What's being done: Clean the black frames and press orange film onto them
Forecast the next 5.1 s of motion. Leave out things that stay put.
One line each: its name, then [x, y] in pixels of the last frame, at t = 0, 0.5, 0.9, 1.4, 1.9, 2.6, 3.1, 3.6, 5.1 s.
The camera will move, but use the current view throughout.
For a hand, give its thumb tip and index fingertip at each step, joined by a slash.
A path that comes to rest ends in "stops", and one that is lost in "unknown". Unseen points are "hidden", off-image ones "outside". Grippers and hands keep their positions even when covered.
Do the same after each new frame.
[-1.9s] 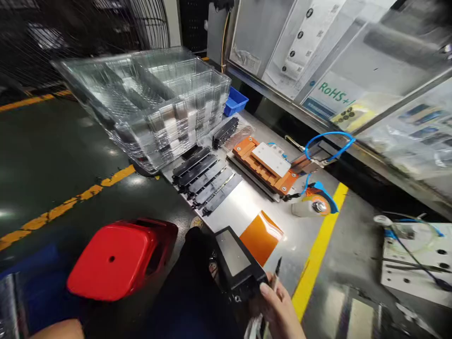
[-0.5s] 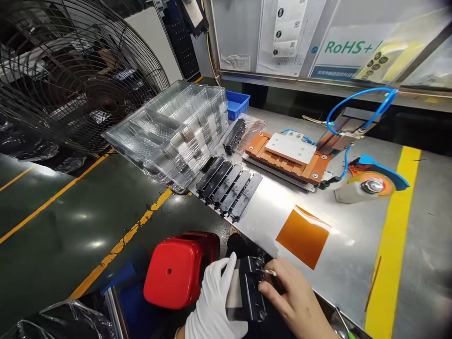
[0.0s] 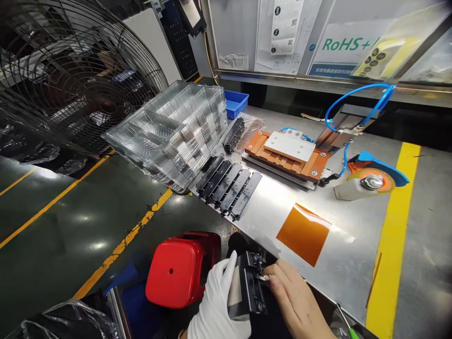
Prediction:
black plastic frame with window: [246, 284] [249, 288] [242, 282] [249, 282] [222, 266] [220, 268] [218, 270] [218, 272] [231, 261]
slim metal trimming knife: [265, 278] [279, 265] [273, 287] [282, 294] [280, 313] [278, 313] [284, 280] [282, 278] [275, 321]
left hand: [247, 294]/[240, 263] [239, 307]/[236, 258] [235, 282]/[235, 249] [239, 290]/[245, 254] [222, 268]/[236, 240] [220, 269]/[237, 242] [220, 274]/[239, 245] [220, 281]/[245, 253] [228, 280]/[244, 276]
right hand: [271, 278]/[265, 287] [274, 267]/[271, 264] [272, 296]/[264, 300] [274, 309]/[272, 302] [271, 287]/[259, 296] [268, 277]/[251, 286] [270, 283]/[264, 262] [272, 283]/[262, 262] [283, 291]/[266, 302]

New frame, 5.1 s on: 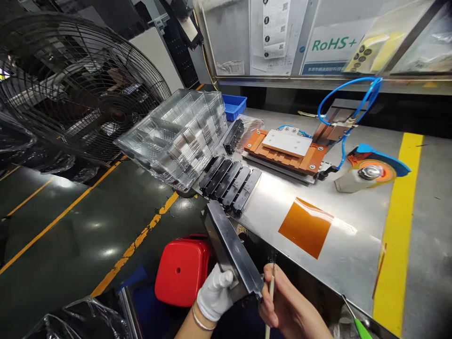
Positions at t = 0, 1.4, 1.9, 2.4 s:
slim metal trimming knife: [270, 297] [283, 285] [273, 270] [272, 274]
right hand: [277, 269]/[263, 282] [276, 278]/[267, 276] [260, 278]/[270, 280] [265, 276]/[271, 284]

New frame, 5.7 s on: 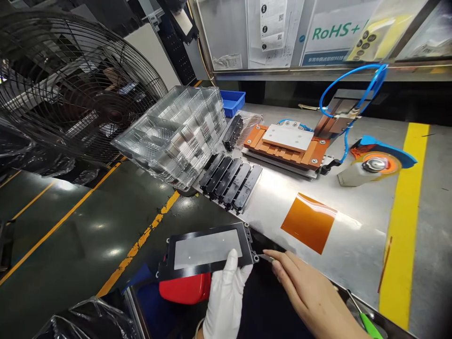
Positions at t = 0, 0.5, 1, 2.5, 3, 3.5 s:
black plastic frame with window: hidden hidden hidden hidden [218, 261] [264, 281]
slim metal trimming knife: [272, 260] [308, 267] [316, 266] [287, 266] [285, 253] [306, 262]
right hand: [272, 270]/[264, 262] [270, 271]/[270, 258] [272, 277]/[279, 269] [269, 265]/[272, 261] [265, 237]/[254, 246] [280, 260]/[279, 268]

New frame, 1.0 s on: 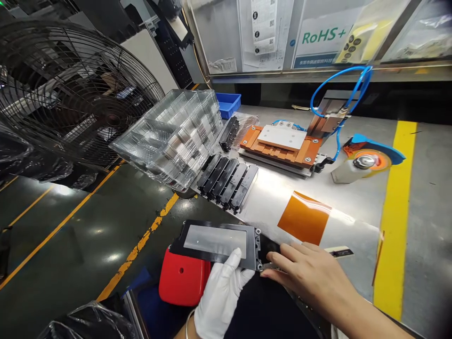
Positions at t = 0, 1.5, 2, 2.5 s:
black plastic frame with window: hidden hidden [214, 257] [258, 275]
slim metal trimming knife: [307, 258] [281, 260] [279, 248] [299, 255]
right hand: [266, 270]/[274, 263] [264, 259]/[267, 256] [259, 233]/[249, 243] [273, 254]/[274, 262]

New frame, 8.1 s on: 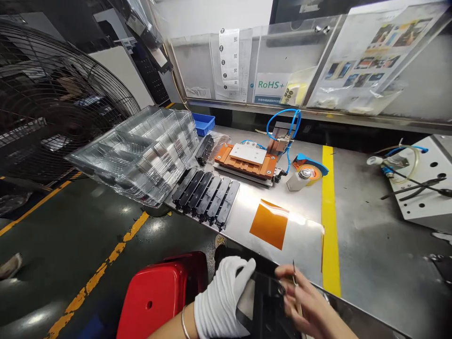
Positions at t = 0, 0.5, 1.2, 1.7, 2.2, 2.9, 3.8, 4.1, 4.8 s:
black plastic frame with window: [258, 301] [253, 291] [252, 282] [252, 274] [254, 278] [225, 263] [227, 267] [226, 267] [224, 270]
slim metal trimming knife: [297, 292] [283, 285] [273, 271] [283, 284] [285, 298] [281, 312] [292, 284] [291, 282] [282, 321]
left hand: [253, 321]/[253, 263] [249, 291]/[248, 269] [252, 308]/[253, 256] [243, 291]/[243, 247] [243, 296]/[256, 253] [226, 268]/[240, 238] [226, 272]/[246, 243] [227, 272]/[248, 246] [224, 280]/[245, 249]
right hand: [291, 284]/[277, 282] [268, 284]/[275, 291] [279, 269]/[269, 272] [281, 287]/[274, 296] [282, 300]/[279, 309] [271, 288]/[265, 301] [281, 286]/[271, 267] [280, 285]/[271, 266] [271, 293]/[263, 307]

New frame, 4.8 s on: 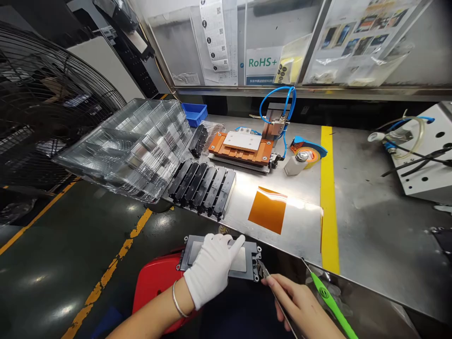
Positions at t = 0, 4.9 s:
slim metal trimming knife: [279, 301] [261, 271]
left hand: [222, 268]/[242, 237] [229, 273]/[225, 257]
right hand: [268, 277]/[261, 290] [252, 284]/[253, 281]

